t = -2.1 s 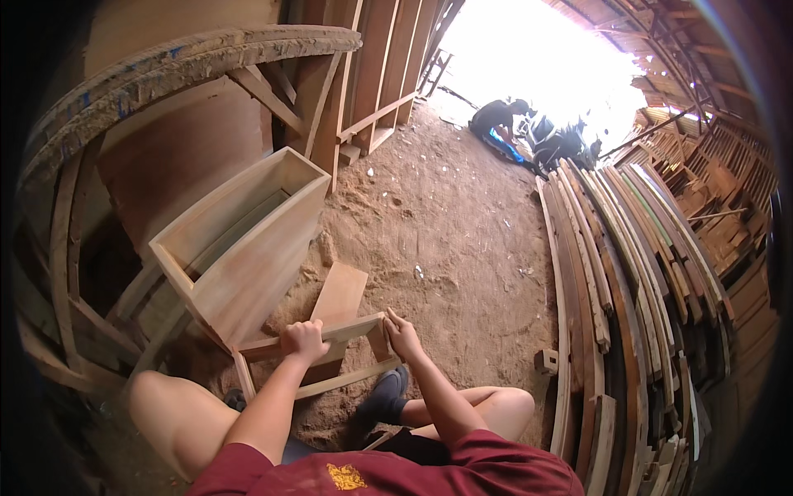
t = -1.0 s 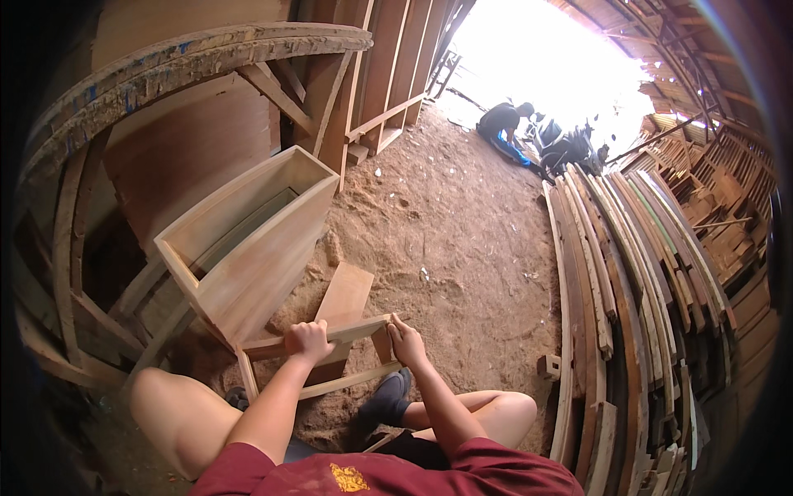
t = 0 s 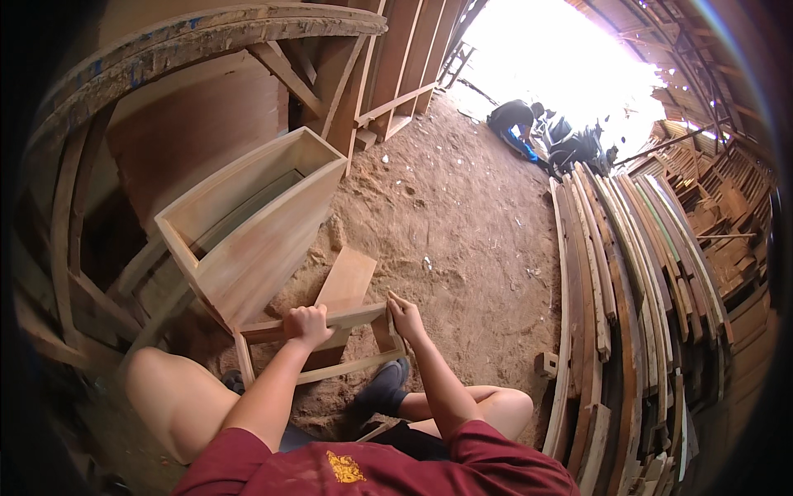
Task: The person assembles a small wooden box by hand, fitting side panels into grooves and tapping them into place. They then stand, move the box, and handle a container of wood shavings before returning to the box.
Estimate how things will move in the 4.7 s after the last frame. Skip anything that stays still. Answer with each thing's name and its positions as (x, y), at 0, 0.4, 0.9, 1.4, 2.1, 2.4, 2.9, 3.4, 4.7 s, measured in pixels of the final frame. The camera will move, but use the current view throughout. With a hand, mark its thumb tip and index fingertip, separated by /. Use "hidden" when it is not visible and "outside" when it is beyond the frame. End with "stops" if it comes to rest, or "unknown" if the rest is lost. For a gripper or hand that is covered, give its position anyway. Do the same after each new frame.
folded sandpaper piece: (392, 304) (393, 300) (396, 302) (402, 332) (402, 325) (395, 311) (401, 323) (394, 312) (387, 301)
right hand: (391, 301)/(391, 293) (392, 295)/(392, 288) (394, 300)/(395, 289) (401, 330)/(401, 319) (404, 327)/(404, 314) (394, 305)/(400, 291) (400, 324)/(403, 310) (394, 309)/(398, 298) (385, 295)/(386, 288)

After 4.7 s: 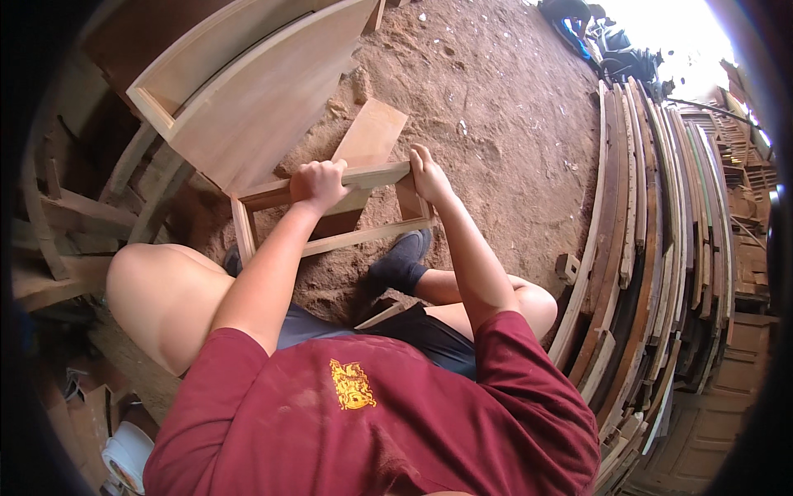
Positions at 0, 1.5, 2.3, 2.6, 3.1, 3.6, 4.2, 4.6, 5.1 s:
folded sandpaper piece: (414, 161) (426, 182) (427, 176) (430, 191) (419, 166) (428, 193) (459, 188) (459, 198) (434, 177)
right hand: (413, 154)/(413, 147) (426, 179)/(426, 169) (425, 168)/(420, 162) (430, 184)/(423, 176) (423, 156)/(416, 164) (428, 188)/(426, 185) (467, 172)/(460, 170) (466, 180)/(458, 183) (429, 166)/(437, 176)

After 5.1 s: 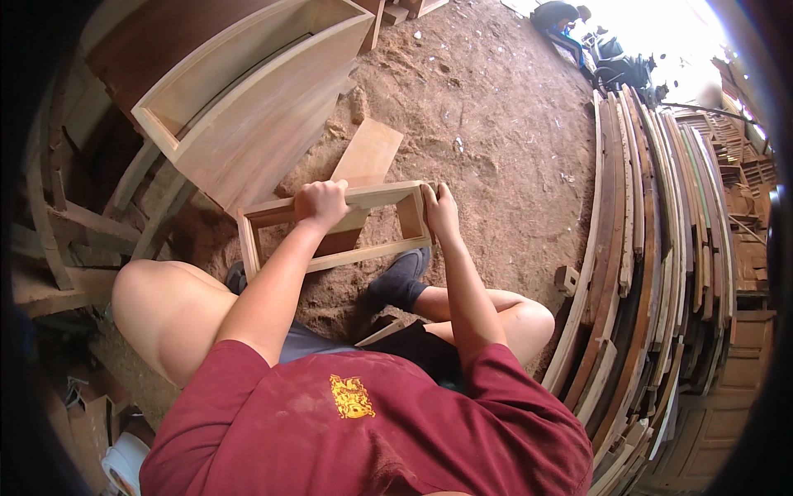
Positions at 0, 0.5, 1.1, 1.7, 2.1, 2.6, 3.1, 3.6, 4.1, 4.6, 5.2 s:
small wooden box frame: (336, 227) (334, 229) (334, 226) (336, 226) (336, 228) (341, 227) (351, 225) (346, 225) (352, 212) (352, 206) (352, 196)
folded sandpaper piece: (431, 195) (429, 206) (429, 208) (428, 188) (430, 205) (436, 229) (456, 222) (436, 229) (436, 236) (426, 239) (406, 246)
left hand: (356, 205)/(338, 195) (355, 206)/(338, 195) (356, 204)/(339, 193) (351, 204)/(340, 192) (356, 204)/(342, 192) (408, 269)/(389, 229) (383, 266)/(380, 262) (367, 262)/(360, 263) (360, 237)/(356, 233) (329, 204)/(359, 186) (309, 189)/(308, 169)
right hand: (426, 184)/(434, 194) (426, 196)/(432, 205) (424, 206)/(428, 203) (425, 180)/(431, 186) (427, 199)/(430, 203) (433, 223)/(438, 228) (459, 210)/(457, 216) (434, 222)/(439, 230) (433, 231)/(439, 239) (424, 236)/(433, 241) (409, 235)/(407, 247)

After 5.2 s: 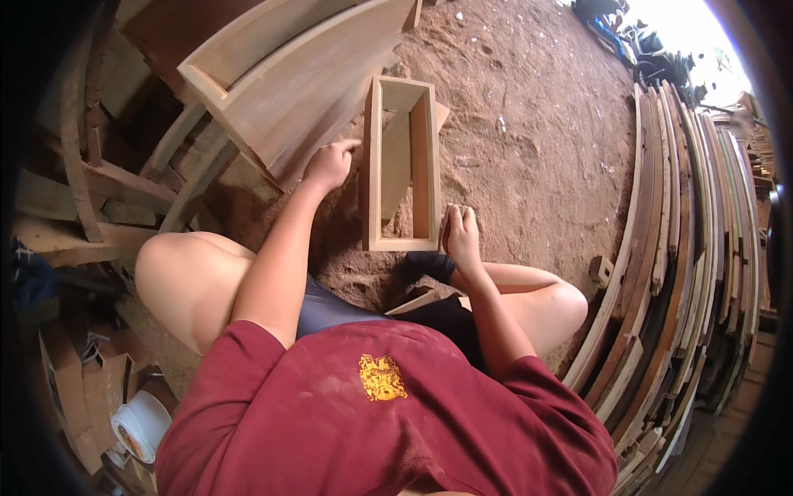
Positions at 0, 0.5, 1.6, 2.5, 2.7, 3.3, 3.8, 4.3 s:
small wooden box frame: (401, 164) (410, 150) stops
folded sandpaper piece: (451, 218) (473, 215) (444, 217) (443, 220) (451, 196) (444, 237) (448, 240) (457, 223)
left hand: (360, 154)/(360, 135) (390, 151)/(373, 124) (386, 148)/(372, 124) (387, 147)/(372, 122) (389, 147)/(374, 122) (382, 144)/(368, 118) (386, 145)/(374, 121) (388, 145)/(375, 121)
right hand: (455, 207)/(452, 219) (478, 199)/(471, 206) (434, 215)/(447, 222) (434, 218)/(448, 220) (446, 193)/(451, 195) (432, 224)/(431, 229) (440, 219)/(438, 226) (453, 213)/(451, 209)

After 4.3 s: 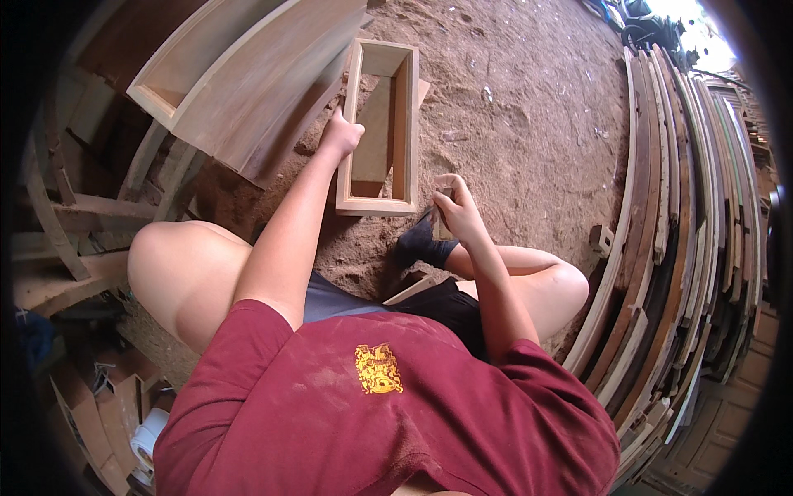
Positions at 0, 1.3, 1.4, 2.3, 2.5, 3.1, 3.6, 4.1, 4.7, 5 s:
folded sandpaper piece: (441, 202) (428, 192) (424, 187) (423, 190) (425, 193) (421, 198) (420, 198) (419, 182) (439, 206) (430, 198)
right hand: (436, 192)/(434, 188) (415, 189)/(422, 187) (413, 187)/(421, 186) (412, 190)/(425, 183) (414, 191)/(428, 184) (412, 196)/(422, 187) (414, 200)/(424, 190) (413, 187)/(423, 179) (430, 196)/(429, 195) (419, 199)/(424, 195)

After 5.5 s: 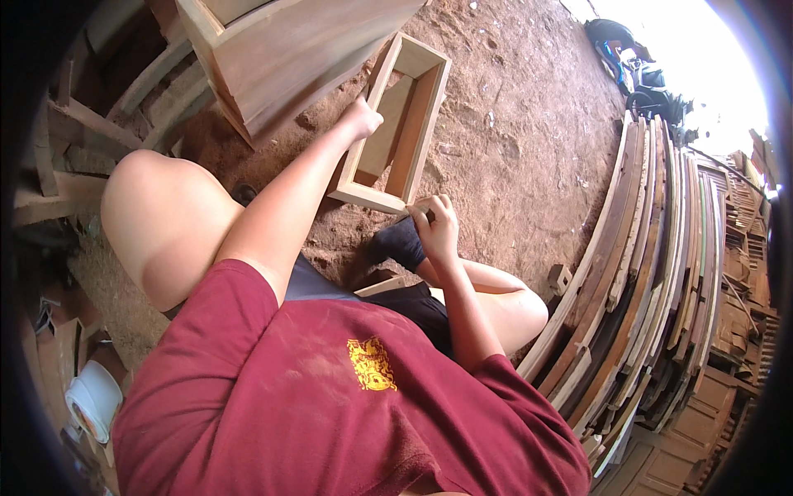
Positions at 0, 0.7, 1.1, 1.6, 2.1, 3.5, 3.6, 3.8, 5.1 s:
folded sandpaper piece: (423, 208) (418, 198) (421, 182) (425, 184) (433, 162) (412, 186) (413, 186) (417, 181) (443, 74)
right hand: (416, 206)/(420, 204) (410, 198)/(417, 195) (413, 179)/(420, 177) (416, 180)/(429, 179) (428, 155)/(440, 156) (409, 185)/(420, 179) (407, 186)/(422, 178) (411, 180)/(430, 177) (444, 65)/(447, 77)

